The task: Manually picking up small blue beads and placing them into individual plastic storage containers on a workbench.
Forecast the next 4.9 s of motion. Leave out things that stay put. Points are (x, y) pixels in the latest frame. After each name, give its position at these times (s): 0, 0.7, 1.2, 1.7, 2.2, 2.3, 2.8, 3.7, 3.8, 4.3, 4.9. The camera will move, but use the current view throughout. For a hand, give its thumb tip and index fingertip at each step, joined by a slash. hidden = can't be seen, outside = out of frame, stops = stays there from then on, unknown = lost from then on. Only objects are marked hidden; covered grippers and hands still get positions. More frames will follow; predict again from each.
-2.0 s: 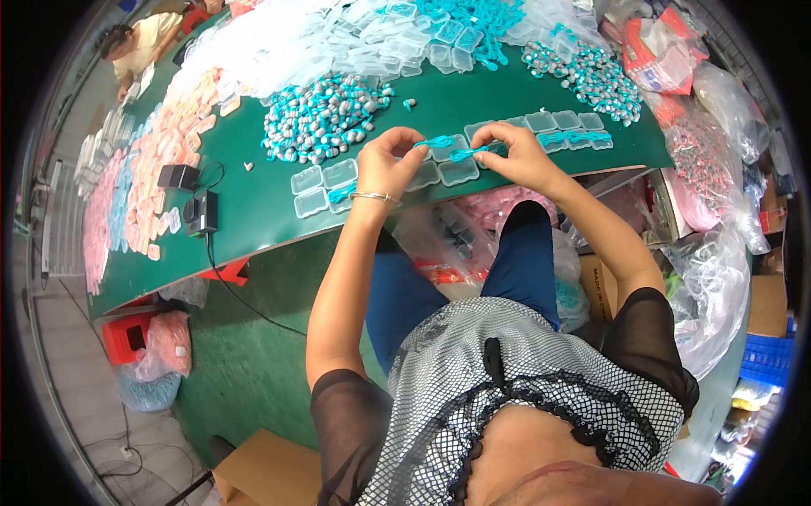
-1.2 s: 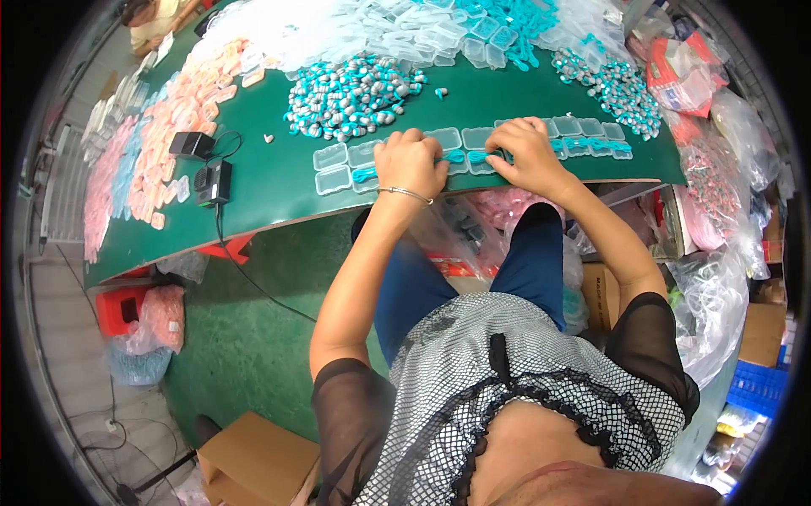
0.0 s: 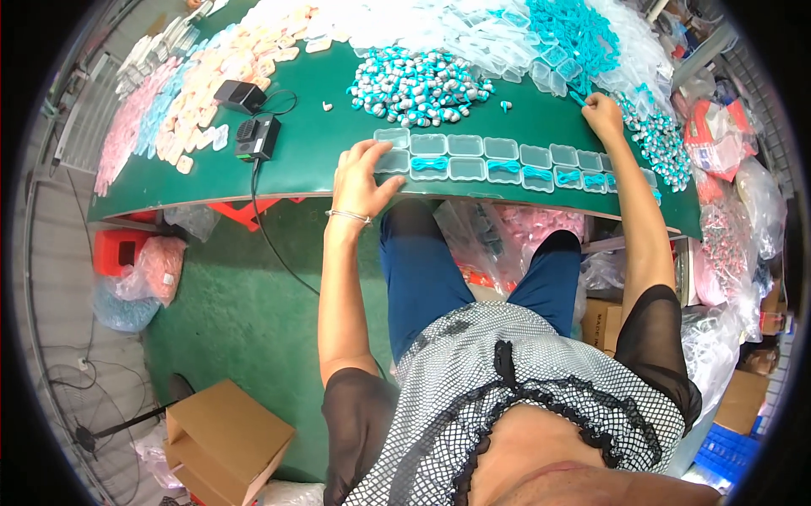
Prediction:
teal plastic strip: (578, 99) (460, 161) (473, 165) stops
teal and silver bead: hidden hidden hidden hidden hidden hidden hidden hidden hidden (387, 115) (381, 141)
left hand: (396, 180)/(388, 148) (392, 177)/(386, 154) (386, 182)/(381, 161) (387, 182)/(381, 161) (394, 178)/(375, 133) (395, 178)/(375, 131) (390, 179)/(379, 140) (399, 123)/(396, 116) (406, 124)/(400, 115) (400, 117)/(391, 110) (380, 146)/(375, 133)
right hand: (587, 107)/(587, 101) (483, 161)/(480, 156) (532, 108)/(529, 100) (594, 102)/(594, 93) (425, 160)/(415, 151) (412, 159)/(402, 153) (400, 163)/(398, 157) (586, 163)/(583, 156) (602, 168)/(599, 162) (638, 149)/(636, 145) (591, 140)/(591, 134)

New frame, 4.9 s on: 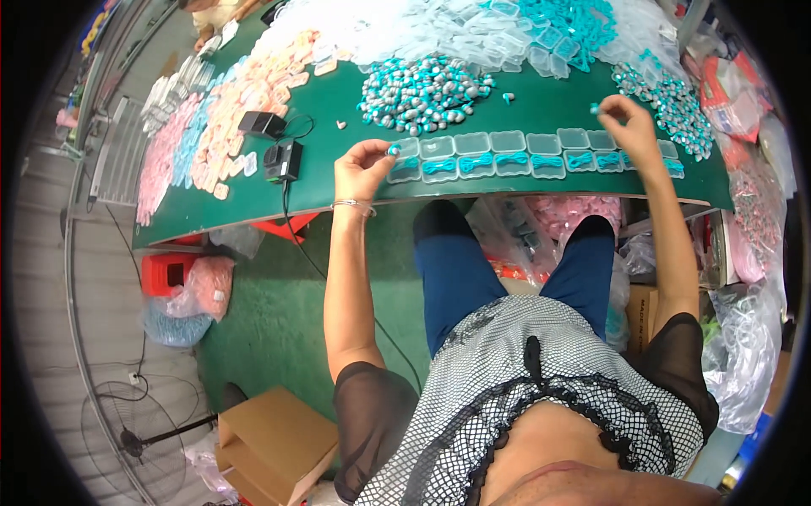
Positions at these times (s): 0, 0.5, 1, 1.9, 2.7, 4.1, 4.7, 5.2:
teal and silver bead: (393, 151) (395, 169) (396, 173) (395, 174) (400, 170) hidden (392, 174) (392, 174)
teal and silver bead: (594, 109) (410, 166) (412, 170) (409, 171) (414, 167) hidden (408, 171) (408, 171)
left hand: (393, 156)/(386, 144) (397, 172)/(395, 166) (396, 173)/(395, 168) (396, 171)/(393, 157) (397, 172)/(397, 158) (362, 124)/(360, 116) (360, 134)/(358, 130) (365, 144)/(358, 140)
right hand: (600, 117)/(599, 111) (416, 167)/(415, 167) (417, 169)/(414, 166) (412, 167)/(405, 159) (418, 162)/(411, 157) (524, 166)/(518, 159) (623, 89)/(617, 82) (629, 101)/(627, 95)

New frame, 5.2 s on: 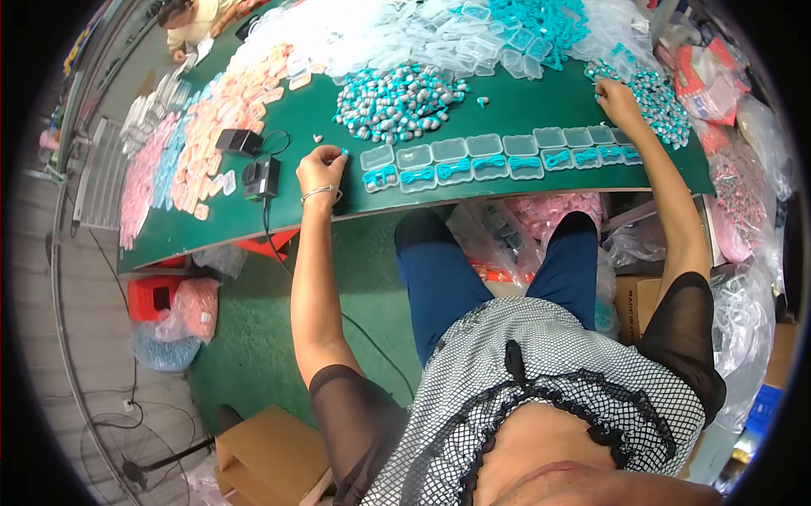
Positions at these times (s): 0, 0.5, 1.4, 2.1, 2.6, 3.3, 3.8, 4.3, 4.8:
teal and silver bead: (343, 153) (411, 181) hidden (408, 185) (408, 185) (408, 185) (408, 185) (408, 185) hidden
clear hinged plastic case: hidden hidden (611, 75) (597, 78) (588, 79) (575, 91) (565, 95) (571, 86) (588, 76)
left hand: (342, 156)/(335, 153) (409, 186)/(410, 181) (401, 187)/(396, 182) (382, 186)/(379, 183) (380, 184)/(377, 181) (381, 181)/(378, 177) (374, 170)/(371, 168) (406, 135)/(405, 128) (439, 121)/(442, 117)
right hand: (603, 97)/(601, 91) (440, 181)/(438, 174) (518, 114)/(509, 107) (592, 79)/(591, 77) (599, 104)/(598, 99) (586, 84)/(586, 87) (565, 92)/(577, 80) (576, 91)/(573, 80) (602, 88)/(600, 77)

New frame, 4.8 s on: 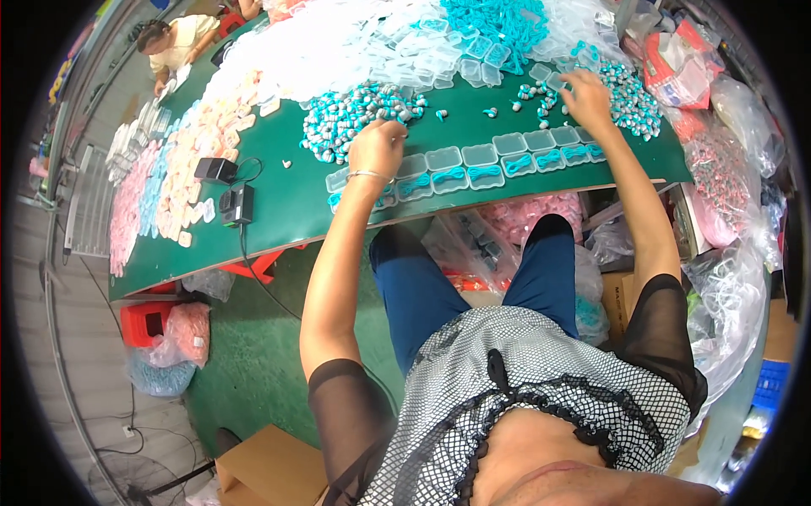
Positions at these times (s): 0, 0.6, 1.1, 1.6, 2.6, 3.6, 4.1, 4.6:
teal and silver bead: (441, 114) (443, 120) (442, 123) (405, 190) stops
teal and silver bead: (490, 113) (488, 113) (473, 120) (420, 190) stops
teal and silver bead: hidden hidden hidden hidden (389, 142) (410, 139) (433, 153) (441, 179)
teal and silver bead: hidden hidden hidden hidden hidden (514, 106) (486, 140) (456, 175)
left hand: (400, 139)/(403, 135) (435, 121)/(440, 116) (436, 126)/(438, 119) (405, 190)/(400, 184) (390, 144)/(382, 138) (404, 142)/(403, 137) (428, 158)/(426, 150) (437, 179)/(441, 174)
right hand: (566, 87)/(562, 76) (495, 120)/(494, 115) (482, 124)/(483, 118) (434, 192)/(432, 183) (442, 188)/(437, 182) (516, 111)/(518, 105) (492, 147)/(491, 134) (464, 175)/(458, 166)

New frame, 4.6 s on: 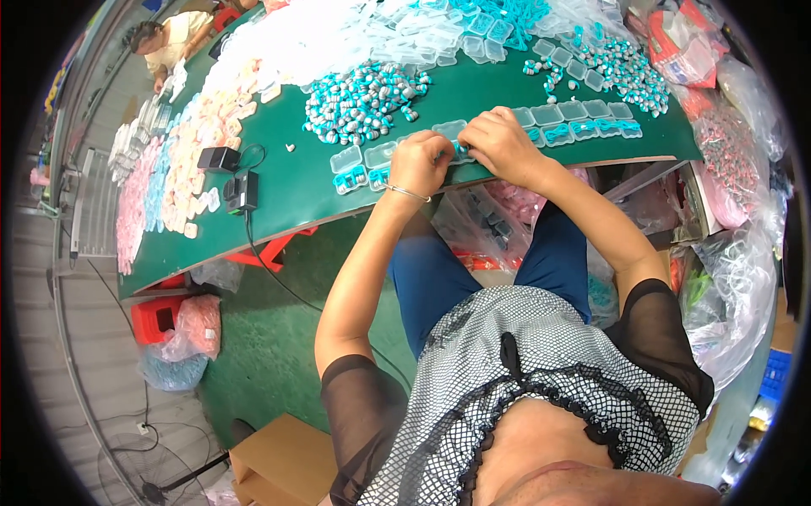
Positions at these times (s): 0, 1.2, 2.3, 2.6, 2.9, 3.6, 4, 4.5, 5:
teal and silver bead: hidden hidden hidden hidden (418, 118) (419, 118) (464, 131) hidden hidden
teal and silver bead: hidden hidden hidden (539, 101) (545, 99) (529, 92) (510, 118) (500, 152) (501, 152)
left hand: (445, 154)/(448, 150) (446, 160)/(448, 156) (407, 114)/(407, 110) (411, 123)/(422, 117) (410, 117)/(413, 112) (416, 119)/(414, 113) (462, 137)/(459, 127) (479, 156)/(481, 152) (482, 155)/(482, 152)
right hand: (471, 149)/(465, 140) (473, 156)/(468, 146) (558, 79)/(555, 73) (548, 100)/(538, 95) (551, 99)/(547, 95) (533, 95)/(534, 87) (521, 122)/(519, 113) (507, 153)/(508, 149) (506, 151)/(508, 147)

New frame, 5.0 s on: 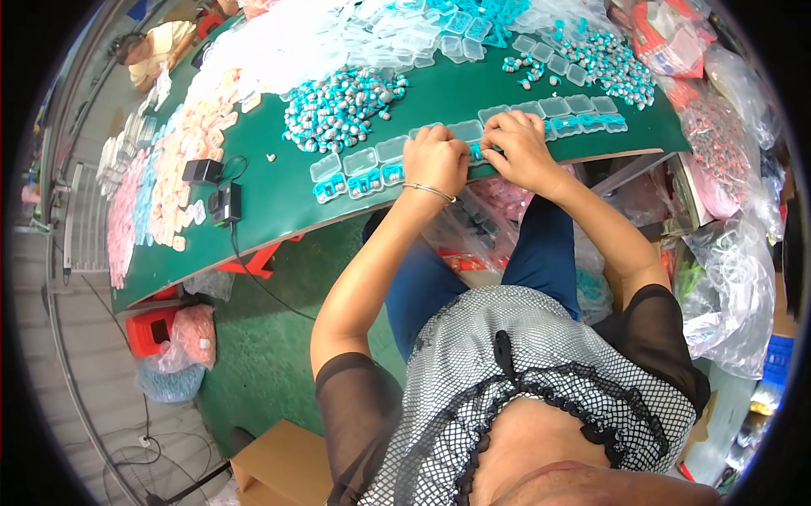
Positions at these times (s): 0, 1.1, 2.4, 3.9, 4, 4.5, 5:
teal and silver bead: hidden (421, 103) (505, 138) stops
teal and silver bead: hidden (524, 76) (520, 136) stops
left hand: (464, 157)/(464, 153) (414, 106)/(415, 99) (501, 140)/(499, 142) (496, 141)/(495, 124) (497, 141)/(496, 125) (498, 141)/(496, 124) (498, 143)/(502, 136)
right hand: (489, 152)/(491, 147) (530, 84)/(526, 75) (523, 138)/(524, 134) (529, 134)/(522, 130) (538, 132)/(529, 127) (532, 140)/(524, 136) (532, 143)/(524, 135)

